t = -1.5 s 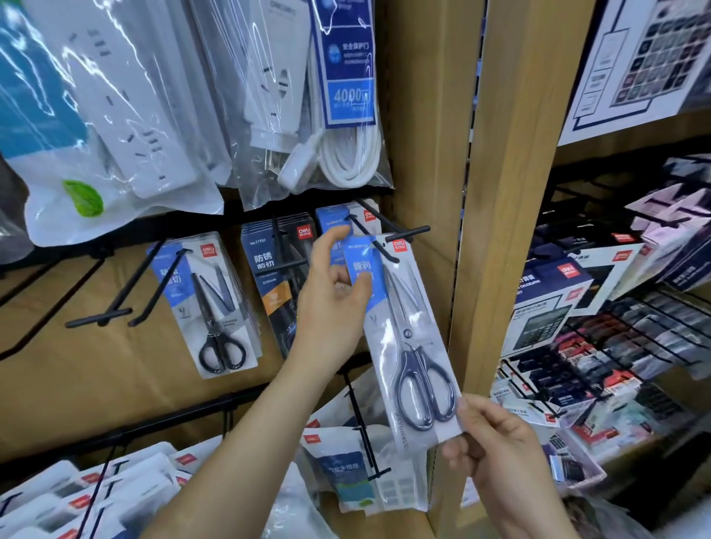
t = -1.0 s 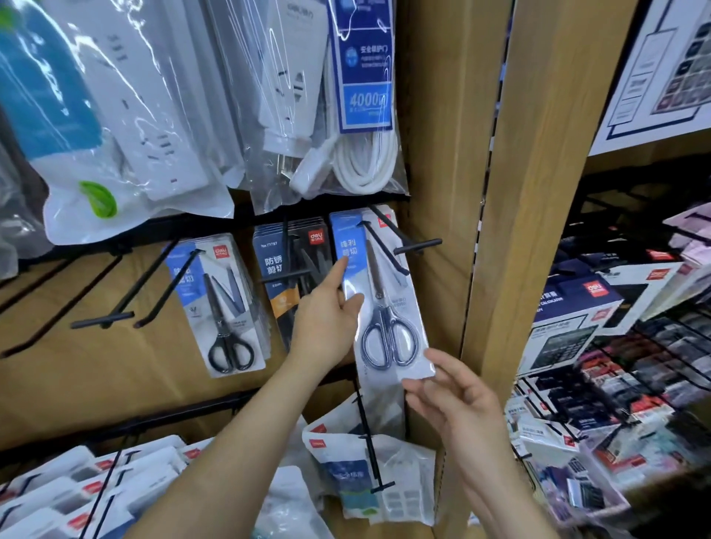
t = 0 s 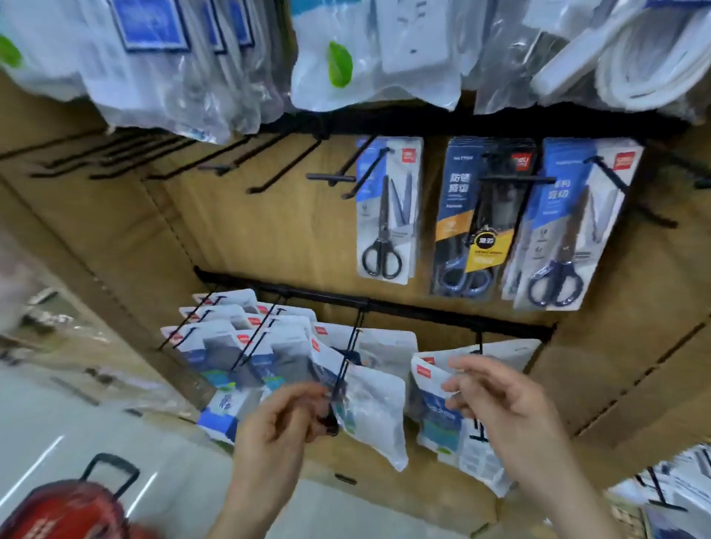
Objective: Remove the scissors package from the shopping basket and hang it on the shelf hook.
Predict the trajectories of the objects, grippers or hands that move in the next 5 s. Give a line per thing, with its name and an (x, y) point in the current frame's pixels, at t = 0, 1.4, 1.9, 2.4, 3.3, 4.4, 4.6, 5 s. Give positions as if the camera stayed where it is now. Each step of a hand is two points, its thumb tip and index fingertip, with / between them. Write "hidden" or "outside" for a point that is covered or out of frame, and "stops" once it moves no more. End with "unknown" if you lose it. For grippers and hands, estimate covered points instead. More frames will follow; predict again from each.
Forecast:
left hand: (299, 400)/(325, 398) outside outside outside outside outside outside outside
right hand: (464, 379)/(445, 371) outside outside outside outside outside outside outside

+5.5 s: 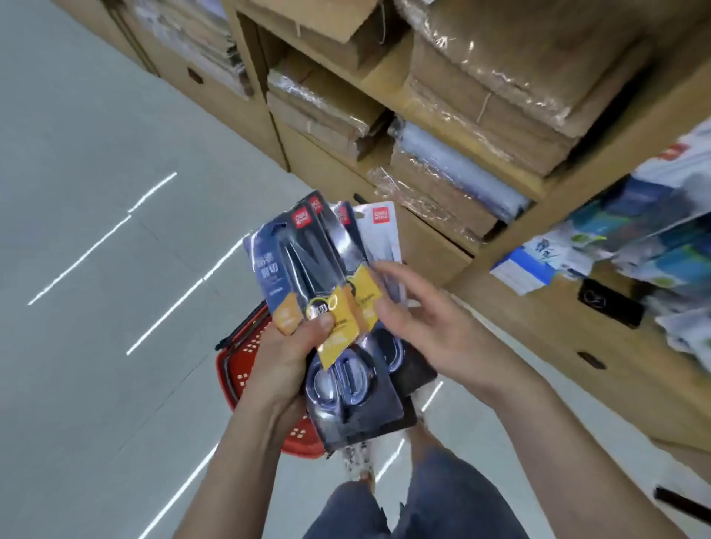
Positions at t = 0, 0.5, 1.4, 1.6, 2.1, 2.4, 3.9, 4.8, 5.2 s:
blue-white pack of black-handled scissors: (380, 244) outside hidden hidden hidden hidden hidden hidden hidden
dark scissors pack with yellow label: (324, 322) outside hidden hidden hidden hidden hidden hidden hidden
second dark scissors pack with yellow label: (361, 295) outside hidden hidden hidden hidden hidden hidden hidden
large dark scissors pack with yellow label: (372, 295) outside outside hidden hidden hidden hidden hidden hidden
left hand: (345, 322)/(340, 299) outside unknown
right hand: (371, 299)/(364, 255) outside unknown

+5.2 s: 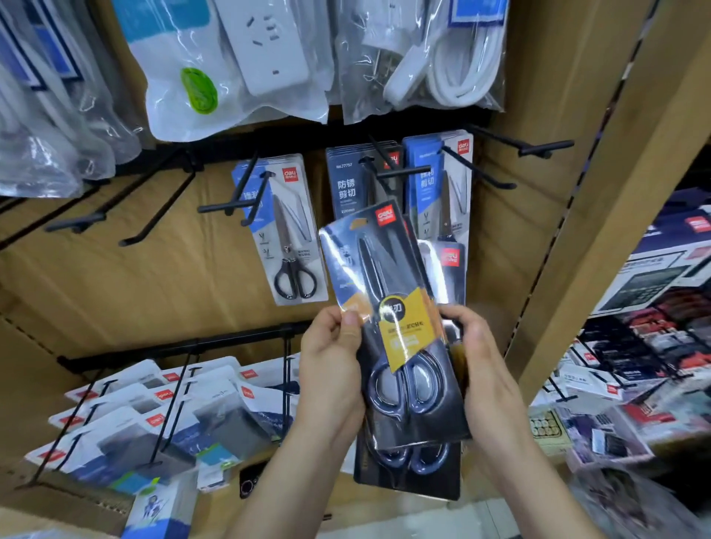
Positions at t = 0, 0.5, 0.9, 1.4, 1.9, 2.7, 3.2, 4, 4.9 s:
dark scissors pack with yellow label: (394, 325) (369, 334) (388, 309) (378, 279) (370, 231) (365, 177) (365, 177) hidden hidden
second dark scissors pack with yellow label: (447, 333) (461, 350) (484, 357) (487, 349) (479, 338) (388, 314) (364, 316) (378, 254) (373, 160)
large dark scissors pack with yellow label: (417, 445) (493, 375) (517, 370) (530, 359) (523, 350) (446, 352) (473, 359) (493, 360) (417, 300)
left hand: (349, 314)/(365, 323) (334, 322)/(345, 334) (352, 291)/(371, 298) (358, 278)/(371, 240) (360, 249)/(354, 192) (347, 279)/(357, 267) (346, 277)/(320, 220) (363, 225)/(361, 173) (391, 211)/(395, 205)
right hand: (469, 320)/(431, 312) (459, 369)/(474, 329) (475, 376)/(496, 333) (491, 368)/(515, 325) (478, 365)/(500, 324) (454, 310)/(445, 297) (489, 327)/(514, 271) (505, 340)/(503, 330) (477, 323)/(439, 326)

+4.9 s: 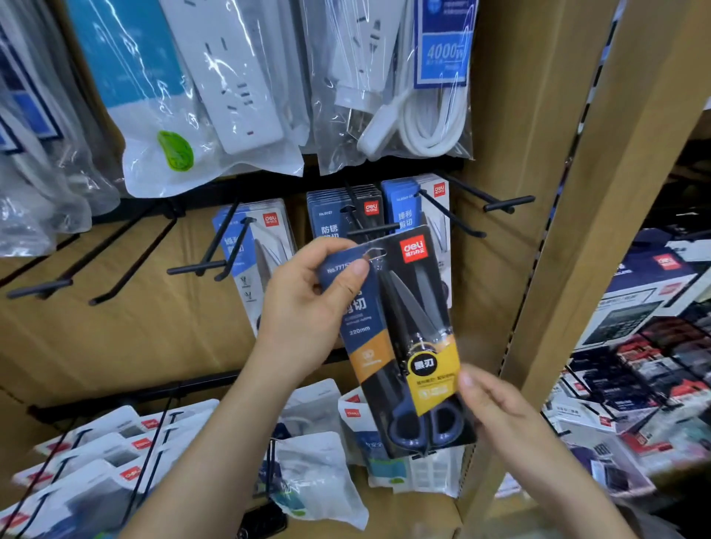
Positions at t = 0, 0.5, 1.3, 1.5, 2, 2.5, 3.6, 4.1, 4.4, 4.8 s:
large dark scissors pack with yellow label: (400, 342) (382, 342) (355, 270) stops
left hand: (365, 263)/(368, 259) (356, 239)/(358, 238) (323, 244)/(321, 216) (305, 267)/(306, 248) outside unknown
right hand: (457, 372)/(419, 373) (427, 389)/(404, 416) (401, 365)/(397, 335) (400, 359)/(391, 331) (228, 490)/(196, 487) outside outside outside outside outside

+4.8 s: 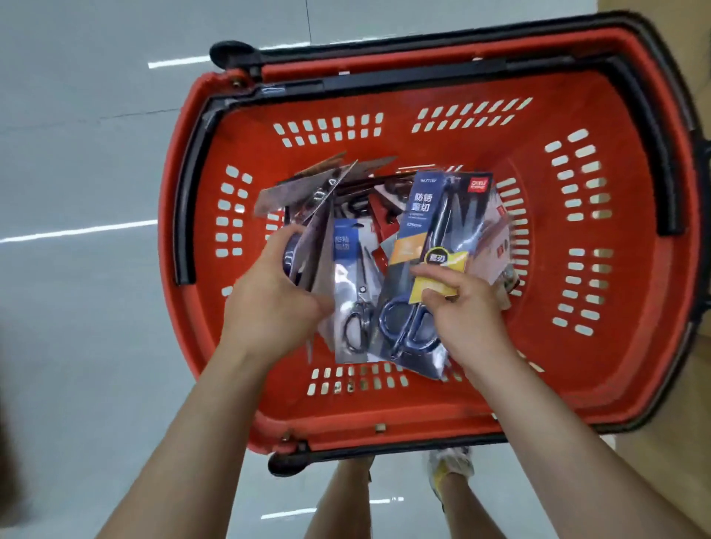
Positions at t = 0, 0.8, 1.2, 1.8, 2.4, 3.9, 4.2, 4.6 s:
second blue-white pack of black-handled scissors: (491, 239) (461, 160) (677, 252) hidden hidden hidden hidden hidden
second blue-white pack of navy-handled scissors: (311, 244) (479, 310) (511, 255) hidden hidden hidden hidden hidden
third blue-white pack of black-handled scissors: (355, 291) (382, 287) (355, 214) hidden hidden hidden hidden hidden
second large dark scissors pack with yellow label: (431, 272) (526, 173) outside hidden hidden hidden hidden hidden
left hand: (331, 295)/(319, 230) (446, 339)/(406, 281) (439, 312)/(474, 297) unknown
right hand: (427, 290)/(409, 266) (454, 320)/(457, 281) outside/(656, 301) unknown

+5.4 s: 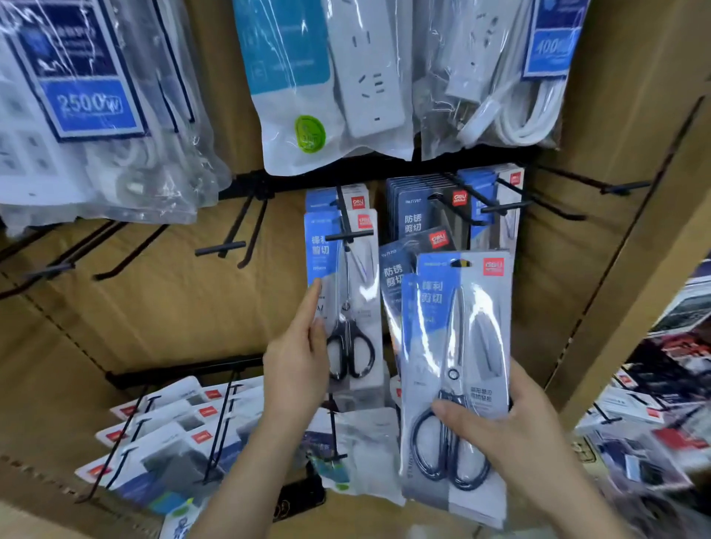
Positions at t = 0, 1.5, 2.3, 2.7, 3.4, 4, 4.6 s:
second blue-white pack of black-handled scissors: (344, 300) (346, 256) stops
second blue-white pack of navy-handled scissors: (458, 380) (472, 373) (557, 317) (523, 280) (498, 226) stops
third blue-white pack of black-handled scissors: (409, 372) (485, 503) (671, 436) (674, 436) (640, 394) (546, 381) (358, 349)
second large dark scissors pack with yellow label: (409, 267) (439, 296) (706, 269) (667, 275) (622, 245) (570, 263) (468, 359)
left hand: (318, 317)/(315, 274) (441, 371)/(443, 352) (527, 329)/(528, 328) (515, 298)/(516, 254) (485, 287)/(516, 282) (508, 377)/(511, 374) (332, 353)/(338, 348)
right hand: (434, 411)/(450, 365) (495, 412)/(485, 370) (686, 446)/outside (684, 447)/(710, 396) (646, 403)/(662, 365) (596, 377)/(582, 359) (479, 382)/(475, 386)

